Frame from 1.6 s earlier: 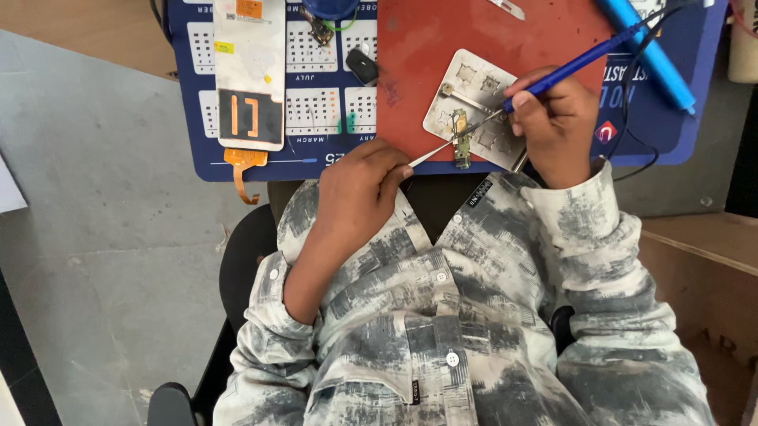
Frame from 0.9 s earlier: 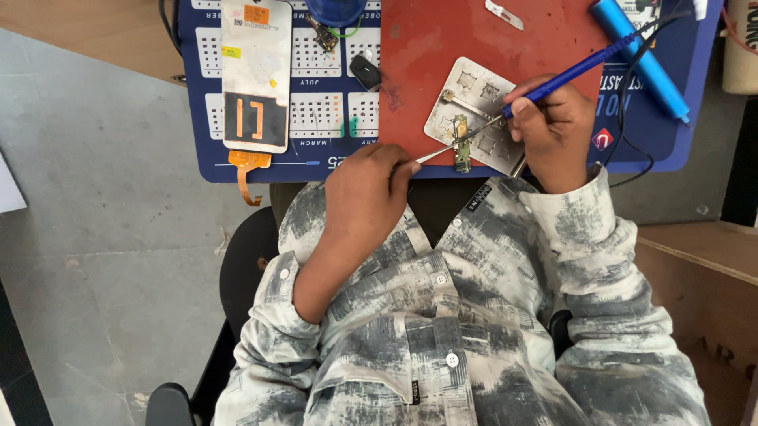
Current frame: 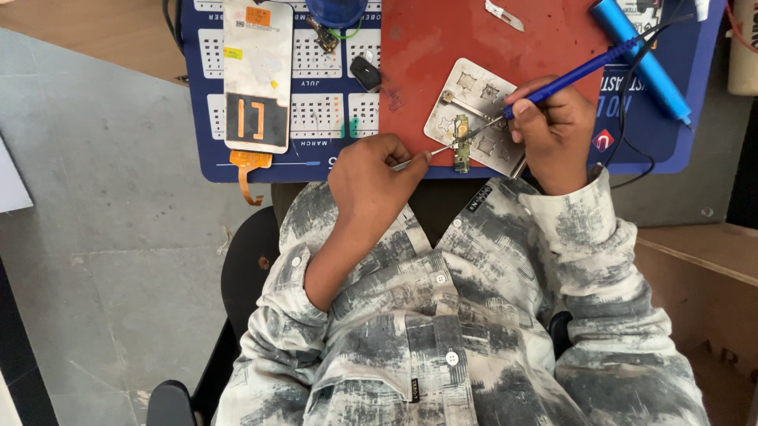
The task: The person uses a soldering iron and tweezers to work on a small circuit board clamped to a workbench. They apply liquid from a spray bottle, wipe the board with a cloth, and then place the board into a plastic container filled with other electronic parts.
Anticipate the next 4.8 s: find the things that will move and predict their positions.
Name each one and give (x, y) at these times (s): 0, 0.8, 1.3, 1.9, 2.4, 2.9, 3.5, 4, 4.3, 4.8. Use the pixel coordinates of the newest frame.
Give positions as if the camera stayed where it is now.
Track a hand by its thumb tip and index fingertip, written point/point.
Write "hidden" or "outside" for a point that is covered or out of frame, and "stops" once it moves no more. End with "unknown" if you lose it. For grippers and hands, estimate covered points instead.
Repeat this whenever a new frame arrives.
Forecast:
blue soldering iron: (568, 78) (568, 80) (569, 84) (568, 88) (569, 91) stops
right hand: (520, 99)/(513, 101) (522, 99)/(515, 101) (519, 100)/(516, 103) (516, 104)/(516, 106) (513, 106)/(516, 106) (513, 107)/(516, 111) (512, 106)/(515, 111) (515, 108)/(517, 110) (516, 109)/(515, 115) (514, 112)/(517, 116)

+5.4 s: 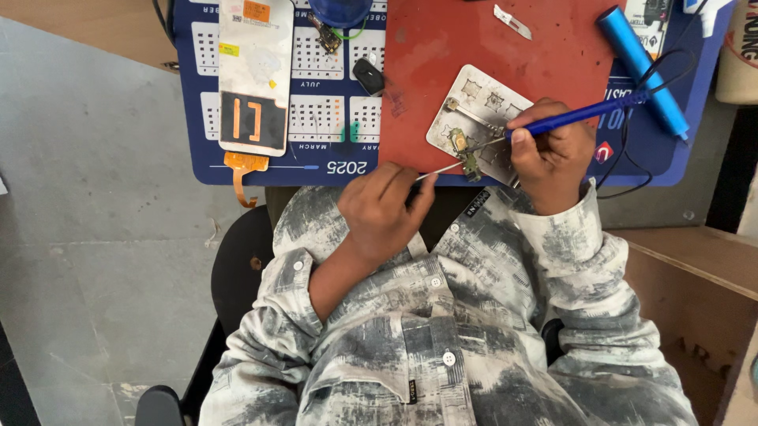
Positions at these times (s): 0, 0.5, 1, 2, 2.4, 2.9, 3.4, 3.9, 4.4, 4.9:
metal tweezers: (430, 174) (430, 174) (430, 174) (429, 175) (427, 170) (422, 159) stops
small green circuit board: (464, 154) (466, 154) (465, 155) (464, 154) (460, 150) (454, 135) stops
left hand: (432, 176)/(414, 174) (432, 176)/(414, 176) (430, 174)/(413, 178) (430, 176)/(412, 178) (427, 173)/(410, 178) (421, 160)/(408, 168) (419, 156)/(405, 169) (420, 156)/(402, 172) stops
right hand: (514, 126)/(518, 126) (518, 123)/(519, 123) (517, 123)/(518, 123) (521, 124)/(520, 123) (533, 116)/(529, 115) (519, 123)/(517, 126) (518, 122)/(516, 120) (521, 122)/(516, 119) (518, 121)/(515, 120) (518, 120)/(514, 125)

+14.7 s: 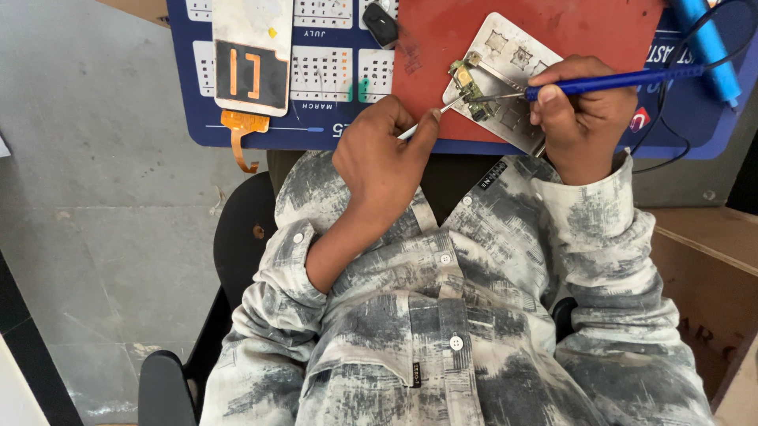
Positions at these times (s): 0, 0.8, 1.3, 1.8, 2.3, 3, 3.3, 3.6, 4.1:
blue soldering iron: (605, 82) (605, 83) (604, 83) (604, 81) (611, 77) (618, 77) (614, 78) (612, 78) (619, 75)
right hand: (546, 82)/(539, 91) (543, 84)/(538, 92) (543, 85)/(539, 92) (544, 82)/(538, 91) (555, 76)/(545, 83) (562, 77)/(552, 85) (559, 77)/(548, 85) (556, 78)/(547, 86) (563, 74)/(551, 84)

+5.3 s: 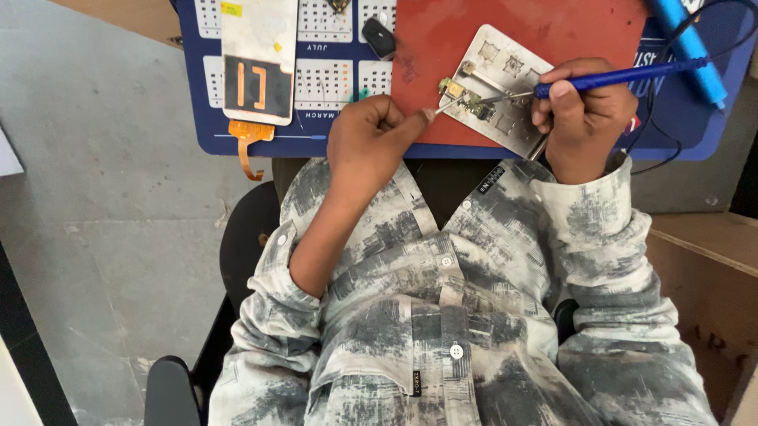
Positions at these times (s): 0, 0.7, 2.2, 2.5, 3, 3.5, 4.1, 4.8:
blue soldering iron: (614, 77) (634, 79) (618, 82) (619, 83) (623, 83) (599, 140) (585, 145) (587, 145)
metal tweezers: (434, 114) (426, 112) (428, 59) (427, 57) (418, 93) (433, 135) (429, 127) (435, 126)
tiny silver connector: hidden (456, 95) (449, 37) stops
left hand: (426, 116)/(396, 144) (435, 104)/(403, 130) (422, 62)/(404, 88) (418, 64)/(400, 81) (416, 95)/(393, 113) (437, 132)/(415, 147) (432, 121)/(416, 137) (436, 124)/(416, 142)
right hand: (560, 79)/(550, 87) (581, 76)/(573, 70) (570, 78)/(565, 67) (571, 78)/(566, 67) (574, 79)/(571, 68) (538, 127)/(564, 130) (524, 129)/(554, 131) (525, 133)/(553, 134)

